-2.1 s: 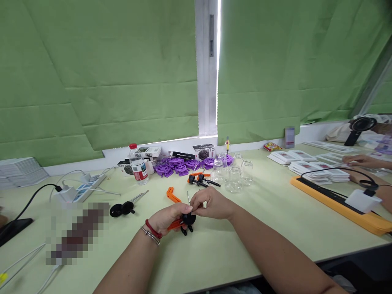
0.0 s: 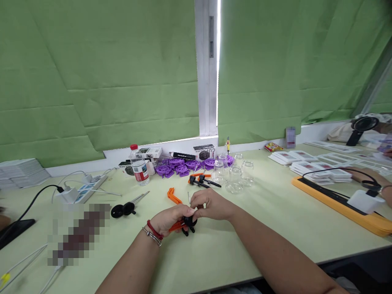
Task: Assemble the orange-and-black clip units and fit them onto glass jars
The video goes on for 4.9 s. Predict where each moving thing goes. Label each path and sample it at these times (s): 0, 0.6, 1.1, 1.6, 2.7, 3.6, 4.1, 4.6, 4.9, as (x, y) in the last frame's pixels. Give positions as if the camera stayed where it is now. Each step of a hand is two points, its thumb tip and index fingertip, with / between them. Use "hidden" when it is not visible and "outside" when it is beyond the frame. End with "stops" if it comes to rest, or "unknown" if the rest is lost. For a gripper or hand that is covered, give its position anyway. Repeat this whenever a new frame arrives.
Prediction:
orange-and-black clip unit: (187, 221) (186, 222) (189, 223) (187, 223) (187, 222) (180, 205) (173, 201) (175, 194) (181, 196)
left hand: (194, 211)/(194, 222) (193, 210)/(193, 221) (193, 211)/(194, 222) (194, 213)/(193, 223) (194, 213)/(192, 222) (179, 188)/(186, 206) (172, 185)/(178, 201) (184, 195)/(181, 199) (195, 210)/(182, 190)
right hand: (191, 222)/(191, 216) (191, 219)/(192, 218) (192, 218)/(192, 217) (192, 220)/(196, 219) (193, 219)/(194, 220) (194, 255)/(183, 246) (173, 257)/(168, 259) (193, 231)/(193, 234) (190, 197)/(195, 198)

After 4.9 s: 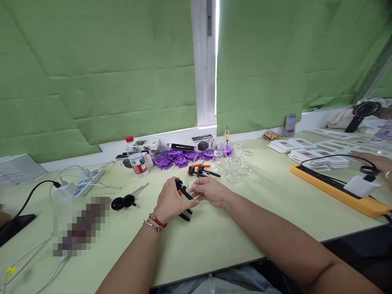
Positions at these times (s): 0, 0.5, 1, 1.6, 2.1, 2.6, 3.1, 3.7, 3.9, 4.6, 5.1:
orange-and-black clip unit: (181, 187) (181, 185) (182, 187) (186, 188) (185, 188) (187, 190) (189, 192) (190, 194) stops
left hand: (195, 201)/(181, 181) (194, 202)/(180, 180) (194, 198)/(181, 185) (198, 200)/(184, 182) (199, 200)/(184, 185) (197, 200)/(185, 182) (197, 201)/(186, 185) (198, 203)/(187, 187) stops
right hand: (190, 188)/(194, 189) (188, 198)/(192, 196) (189, 192)/(192, 193) (193, 191)/(196, 191) (191, 192)/(194, 191) (191, 189)/(193, 194) (190, 188)/(194, 195) (190, 188)/(194, 196) (189, 188)/(193, 196) (189, 194)/(193, 196) (190, 194)/(192, 197)

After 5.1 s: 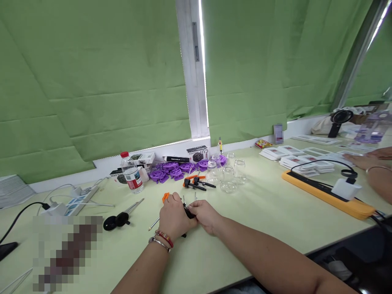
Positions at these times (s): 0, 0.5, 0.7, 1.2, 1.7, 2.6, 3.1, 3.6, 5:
orange-and-black clip unit: (186, 210) (186, 209) (186, 208) (186, 209) (187, 209) (187, 210) (186, 209) (185, 208) (176, 188)
left hand: (192, 217)/(181, 202) (192, 216)/(181, 202) (193, 215)/(181, 202) (194, 216)/(182, 202) (196, 217)/(182, 202) (194, 218)/(182, 203) (191, 218)/(181, 203) (189, 217)/(180, 201) (157, 206)/(157, 197)
right hand: (186, 207)/(188, 210) (188, 206)/(189, 209) (188, 206)/(189, 209) (187, 203)/(189, 205) (187, 206)/(189, 205) (188, 207)/(189, 205) (188, 207)/(189, 206) (185, 214)/(186, 215) (189, 190)/(188, 192)

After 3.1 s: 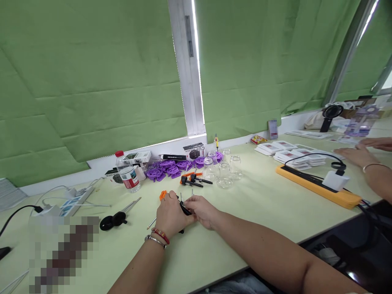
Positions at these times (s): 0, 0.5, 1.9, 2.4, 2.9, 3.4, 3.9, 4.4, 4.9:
orange-and-black clip unit: (183, 207) (182, 205) (172, 186) stops
black round hub with metal rod: (119, 218) (119, 218) (119, 218) (120, 218) (121, 218) (145, 208) (150, 200) (156, 201) (162, 198)
orange angled lever: hidden hidden (167, 200) (166, 199) (166, 200) (166, 201) (165, 202) (187, 180) (190, 179)
left hand: (188, 215)/(178, 201) (186, 214)/(177, 198) (155, 205)/(154, 195) (131, 211)/(131, 209) (138, 211)/(138, 208) (150, 194)/(147, 200) (153, 195)/(152, 195) (161, 193)/(161, 195) (171, 197)/(170, 196)
right hand: (185, 204)/(186, 203) (182, 211)/(183, 212) (186, 187)/(185, 190) (171, 201)/(173, 203) (174, 202)/(174, 205) (173, 204)/(174, 204) (175, 208)/(174, 206) (188, 185)/(191, 189) (195, 188)/(197, 190)

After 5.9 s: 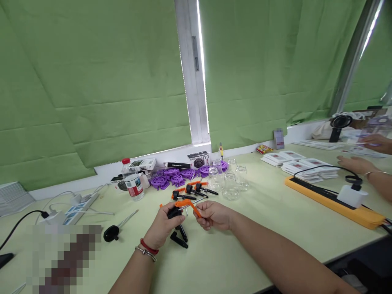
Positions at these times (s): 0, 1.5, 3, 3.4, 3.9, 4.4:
black round hub with metal rod: (175, 212) (169, 204) (197, 223) (197, 226) (199, 230) (199, 232)
orange angled lever: (190, 204) (169, 197) (201, 215) (202, 217) (205, 222) (206, 224)
small metal pin: (186, 212) (187, 218) (196, 206) (195, 211) (196, 215) (196, 217)
left hand: (185, 216)/(184, 210) (164, 197)/(171, 197) (192, 208)/(200, 216) (192, 210)/(199, 220) (195, 213)/(205, 222) (196, 213)/(207, 225)
right hand: (196, 214)/(199, 217) (195, 225)/(198, 230) (197, 198)/(196, 198) (195, 205)/(194, 204) (195, 207)/(196, 206) (195, 211)/(196, 210)

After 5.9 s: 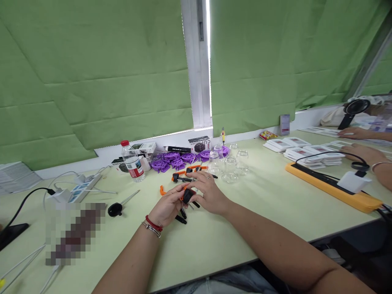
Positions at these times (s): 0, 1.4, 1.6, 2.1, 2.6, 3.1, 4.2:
black round hub with metal rod: (189, 196) (163, 178) (157, 176) (162, 179) (170, 183) stops
orange angled lever: (184, 190) (159, 172) (153, 172) (158, 173) (169, 176) (171, 176) (176, 175)
black L-shaped plastic piece: (183, 213) (183, 213) (183, 213) (183, 203) (189, 190) (190, 190) (188, 192)
left hand: (186, 190)/(191, 184) (160, 178)/(162, 175) (153, 177)/(155, 175) (157, 179)/(160, 176) (165, 180)/(169, 179) (170, 181)/(174, 180) (172, 182)/(172, 173)
right hand: (189, 195)/(187, 189) (202, 188)/(199, 189) (200, 189)/(197, 190) (184, 207)/(187, 205) (192, 191)/(190, 193) (192, 192)/(189, 193) (190, 195)/(187, 197)

